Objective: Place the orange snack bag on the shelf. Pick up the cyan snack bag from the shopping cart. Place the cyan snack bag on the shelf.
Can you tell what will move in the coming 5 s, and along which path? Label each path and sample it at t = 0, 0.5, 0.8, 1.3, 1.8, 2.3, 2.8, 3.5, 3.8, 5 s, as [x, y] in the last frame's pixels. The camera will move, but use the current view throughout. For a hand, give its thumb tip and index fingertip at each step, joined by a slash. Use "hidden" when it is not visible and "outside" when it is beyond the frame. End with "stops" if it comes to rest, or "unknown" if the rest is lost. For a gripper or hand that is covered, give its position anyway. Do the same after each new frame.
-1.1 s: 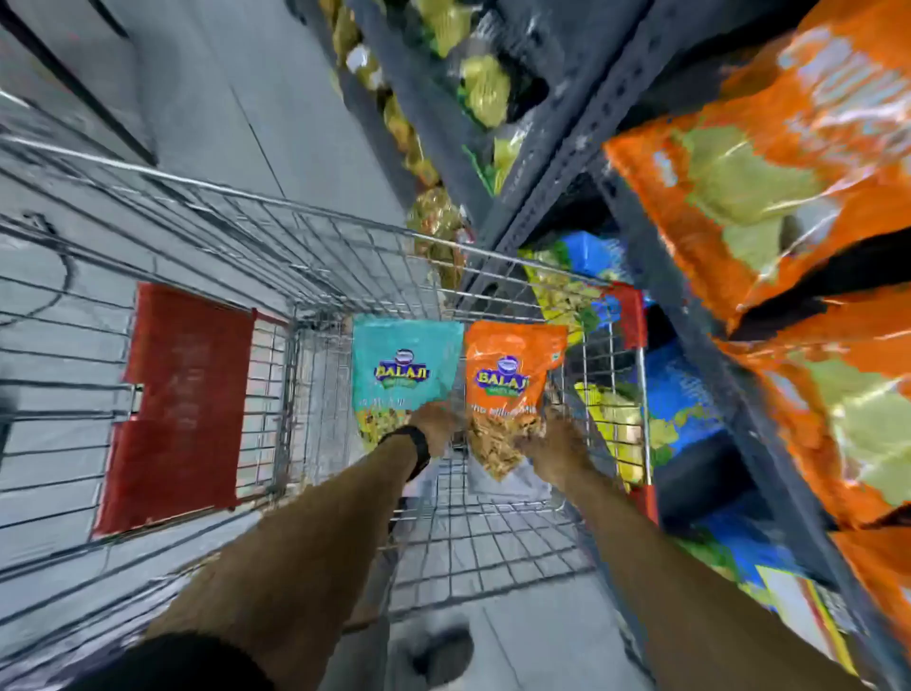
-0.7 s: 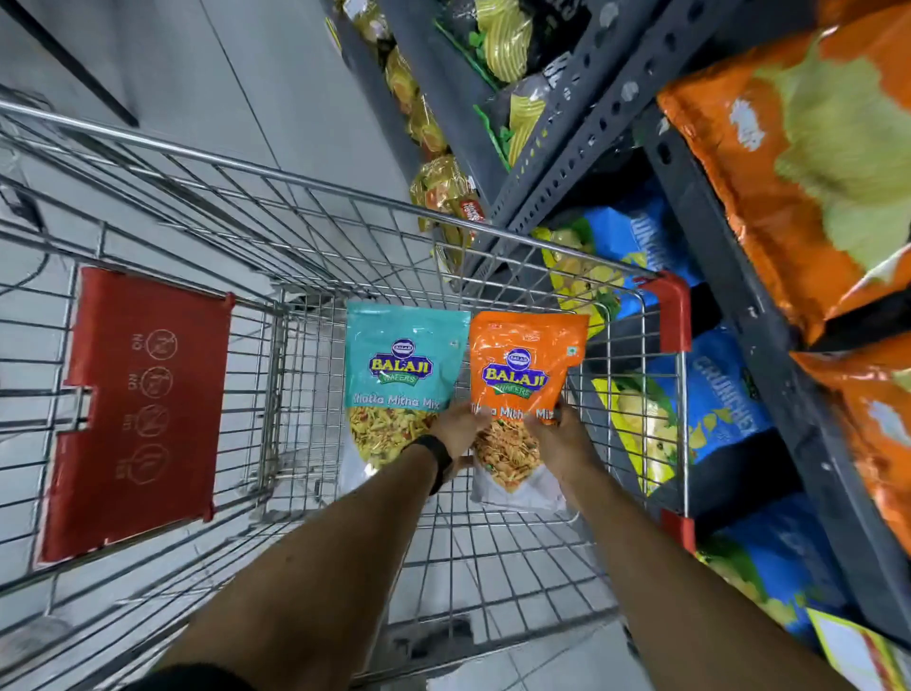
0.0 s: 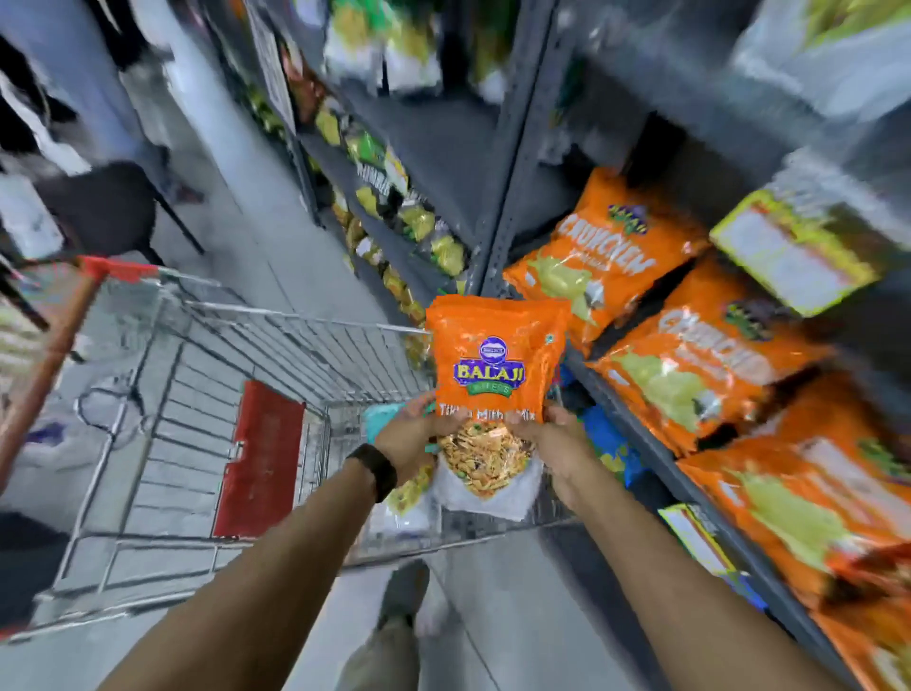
orange Balaji snack bag: [491, 403] outside outside outside hidden hidden hidden hidden hidden hidden
cyan Balaji snack bag: [394, 477] [394, 477] [394, 477] [394, 477] [394, 477] [394, 477] [397, 450] [403, 458] [403, 457] outside
left hand: [471, 418]/[467, 399] outside unknown

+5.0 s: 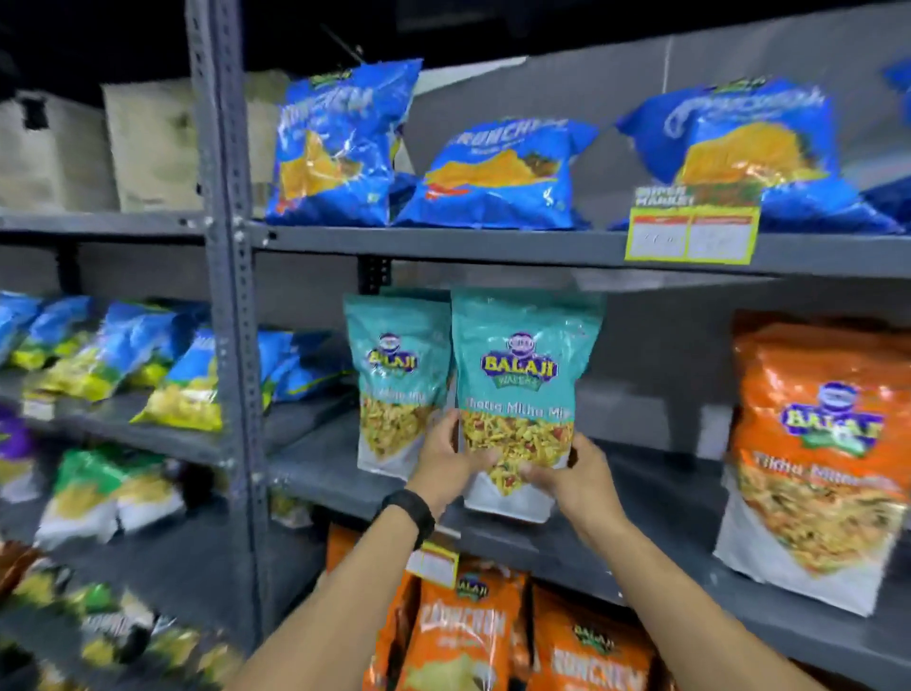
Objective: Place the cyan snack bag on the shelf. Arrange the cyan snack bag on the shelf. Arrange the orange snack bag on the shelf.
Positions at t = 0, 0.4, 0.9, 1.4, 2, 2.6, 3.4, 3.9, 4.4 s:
cyan Balaji snack bag: [397, 385] [397, 385] [397, 385] [395, 385] [407, 385] [383, 400] [383, 400] [383, 400] hidden
left hand: [502, 459]/[472, 419] [463, 453]/[447, 415] [431, 451]/[362, 378] [419, 441]/[372, 376] [425, 450]/[387, 381] [550, 452]/[564, 431] outside/[879, 473] outside outside/[886, 477]
right hand: [516, 477]/[533, 445] [523, 470]/[593, 426] [447, 467]/[526, 404] [454, 476]/[489, 401] [466, 473]/[499, 408] [631, 492]/[657, 417] outside outside outside

